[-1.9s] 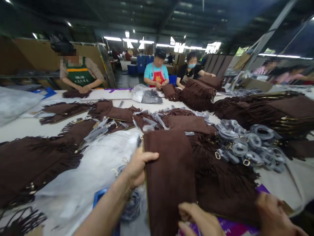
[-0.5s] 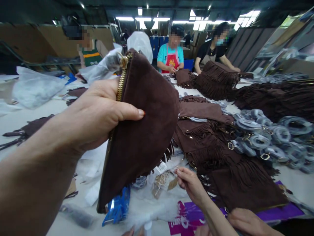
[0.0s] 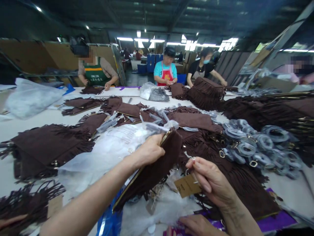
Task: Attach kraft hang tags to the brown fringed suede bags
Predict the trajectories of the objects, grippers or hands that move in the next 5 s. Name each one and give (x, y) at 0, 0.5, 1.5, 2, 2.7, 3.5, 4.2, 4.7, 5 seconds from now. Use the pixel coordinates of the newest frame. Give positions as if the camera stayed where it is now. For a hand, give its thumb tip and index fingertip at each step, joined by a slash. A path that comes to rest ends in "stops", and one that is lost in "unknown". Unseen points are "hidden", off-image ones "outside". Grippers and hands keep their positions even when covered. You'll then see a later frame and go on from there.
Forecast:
brown fringed suede bag: (153, 169) (160, 179) (163, 178) (160, 183) (162, 181) (164, 183) (170, 191) (171, 194) (171, 195)
kraft hang tag with string: (187, 186) (180, 167) hidden hidden (170, 182) (174, 187) hidden hidden hidden
left hand: (162, 154)/(171, 147) (163, 165)/(166, 162) (155, 175)/(156, 168) (158, 165)/(158, 162) (159, 154)/(159, 165) (164, 165)/(158, 169) (163, 185)/(164, 184) (165, 184)/(167, 183) (165, 185)/(167, 183)
right hand: (193, 161)/(187, 167) (184, 154)/(179, 154) (166, 153)/(169, 165) (166, 161)/(162, 171) (172, 153)/(168, 154) (177, 159)/(176, 165) (173, 179)/(167, 183) (179, 179)/(173, 185) (177, 180)/(173, 186)

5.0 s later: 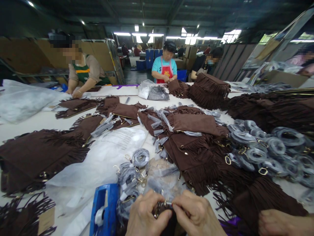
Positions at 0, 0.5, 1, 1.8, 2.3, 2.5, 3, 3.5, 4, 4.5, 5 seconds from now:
brown fringed suede bag: (169, 225) (168, 230) (166, 235) (166, 224) (170, 229) (170, 228) (170, 227) (174, 226) (172, 225) stops
left hand: (163, 209)/(165, 207) (161, 211)/(166, 217) unknown
right hand: (177, 205)/(172, 211) (174, 208)/(172, 218) (175, 212)/(174, 225) (178, 205)/(179, 206) (176, 209)/(176, 213) (177, 206)/(179, 214) (180, 207)/(181, 213) (186, 206)/(188, 214) (197, 226)/(197, 227) (175, 206)/(170, 205) (175, 202)/(174, 209)

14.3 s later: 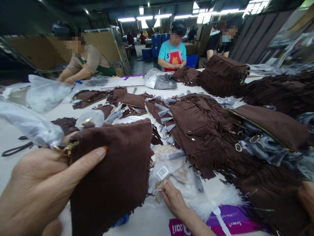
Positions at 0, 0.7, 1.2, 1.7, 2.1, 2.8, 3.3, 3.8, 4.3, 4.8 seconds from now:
brown fringed suede bag: hidden hidden (187, 207) (182, 209) (178, 211) (178, 207) (179, 208) (176, 209) stops
kraft hang tag with string: (159, 195) (172, 189) (186, 182) (183, 183) (186, 187) (187, 177) (189, 182) hidden hidden hidden
right hand: (162, 190)/(158, 189) outside/(304, 189) (201, 184)/(197, 186) (190, 182)/(187, 185) (192, 185)/(189, 189) (194, 189)/(190, 191) (199, 193)/(194, 192) (201, 194)/(196, 198) (201, 191)/(197, 197) (195, 190)/(192, 196)

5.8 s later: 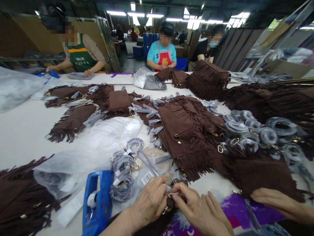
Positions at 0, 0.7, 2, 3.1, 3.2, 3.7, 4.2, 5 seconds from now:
brown fringed suede bag: (158, 223) (156, 218) stops
left hand: (164, 193)/(166, 199) (155, 181)/(153, 186) (161, 187)/(166, 189) (160, 185)/(163, 187) stops
right hand: (176, 195)/(174, 199) (171, 190)/(167, 193) (172, 186)/(170, 193) (171, 186)/(169, 190) (171, 185)/(169, 190) (170, 185)/(169, 190) stops

